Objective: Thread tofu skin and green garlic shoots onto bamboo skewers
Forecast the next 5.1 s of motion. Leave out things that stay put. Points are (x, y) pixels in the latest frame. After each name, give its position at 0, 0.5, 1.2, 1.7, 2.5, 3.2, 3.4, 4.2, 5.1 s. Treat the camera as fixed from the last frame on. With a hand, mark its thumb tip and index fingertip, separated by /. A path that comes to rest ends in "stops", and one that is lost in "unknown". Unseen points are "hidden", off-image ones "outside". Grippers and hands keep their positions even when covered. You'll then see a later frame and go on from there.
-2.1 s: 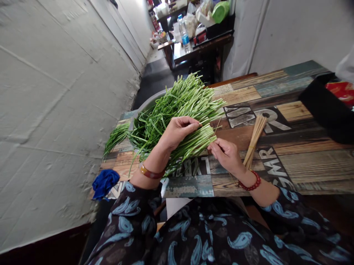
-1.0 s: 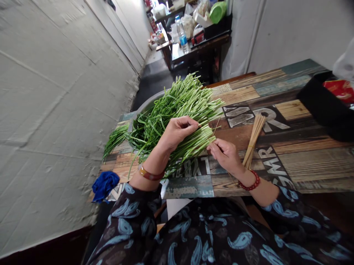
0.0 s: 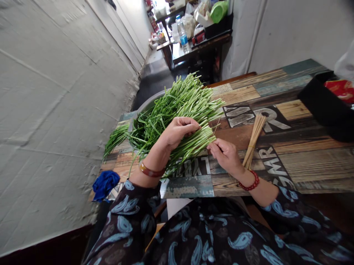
bamboo skewer with green garlic shoots: (197, 142) (197, 142) (197, 142) (196, 146) (193, 141) (193, 140) (193, 139) (194, 139) (191, 146)
left hand: (201, 127)/(198, 132) (204, 129)/(199, 133) (208, 131)/(201, 133) (211, 140)/(209, 133) (203, 130)/(196, 136) (199, 123)/(195, 125) (202, 121)/(198, 124) (205, 125)/(196, 132) (209, 141)/(205, 135)

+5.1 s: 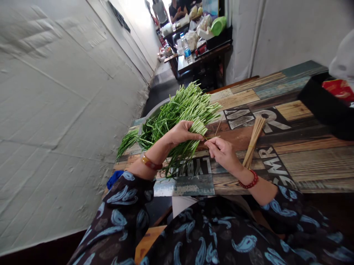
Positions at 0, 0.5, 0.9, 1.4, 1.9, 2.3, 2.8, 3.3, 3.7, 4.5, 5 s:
bamboo skewer with green garlic shoots: (191, 145) (192, 141) (191, 138) (195, 142) (196, 142) (196, 142) (196, 142) (194, 142) (196, 143) (198, 140) (198, 140)
green garlic shoot: hidden hidden hidden hidden hidden hidden (192, 114) (181, 112) (187, 126) (194, 128) (195, 127)
left hand: (206, 140)/(203, 134) (207, 131)/(203, 136) (198, 120)/(197, 131) (193, 122)/(195, 125) (194, 122)/(197, 124) (202, 111)/(203, 112) (208, 109)/(208, 110) (192, 106)/(190, 108) (195, 120)/(194, 123) (200, 125)/(198, 128) (201, 124)/(198, 126)

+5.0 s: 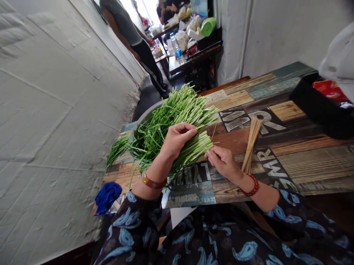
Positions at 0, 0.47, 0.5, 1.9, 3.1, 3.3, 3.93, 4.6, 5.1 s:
left hand: (199, 131)/(196, 132) (197, 131)/(196, 132) (197, 131)/(196, 133) (199, 134)/(196, 138) (199, 134)/(196, 137) (202, 133)/(200, 138) (203, 133)/(199, 143) (203, 141)/(202, 137) (203, 136)/(201, 140)

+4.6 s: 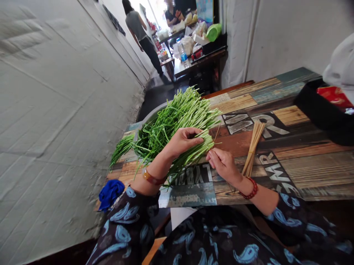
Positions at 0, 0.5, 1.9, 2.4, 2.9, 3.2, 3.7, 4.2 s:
left hand: (206, 141)/(205, 138) (207, 137)/(204, 141) (196, 126)/(195, 127) (197, 124)/(195, 129) (199, 130)/(200, 132) (201, 131)/(201, 132) (200, 131)/(200, 132) (202, 131)/(200, 135)

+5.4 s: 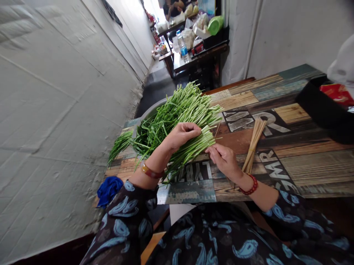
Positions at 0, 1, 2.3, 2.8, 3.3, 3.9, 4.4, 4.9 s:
green garlic shoot: hidden (189, 125) (175, 112) (192, 127) (195, 130) stops
left hand: (204, 133)/(201, 136) (195, 121)/(195, 123) (179, 105)/(178, 107) (199, 125)/(198, 128) (202, 128)/(200, 132) stops

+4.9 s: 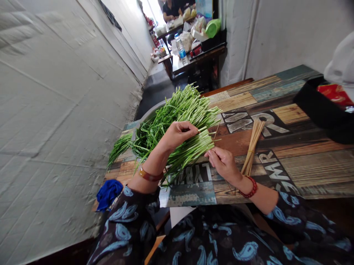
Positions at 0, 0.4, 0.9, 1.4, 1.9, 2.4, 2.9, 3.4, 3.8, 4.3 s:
left hand: (200, 132)/(198, 136) (202, 135)/(197, 139) (203, 137)/(198, 140) (198, 132)/(199, 132) (195, 127)/(194, 128) (197, 127)/(196, 128) (198, 128)/(197, 131) stops
right hand: (209, 151)/(206, 158) (209, 151)/(206, 159) (208, 153)/(205, 161) (206, 161)/(205, 168) (207, 157)/(204, 164) (208, 151)/(204, 158) stops

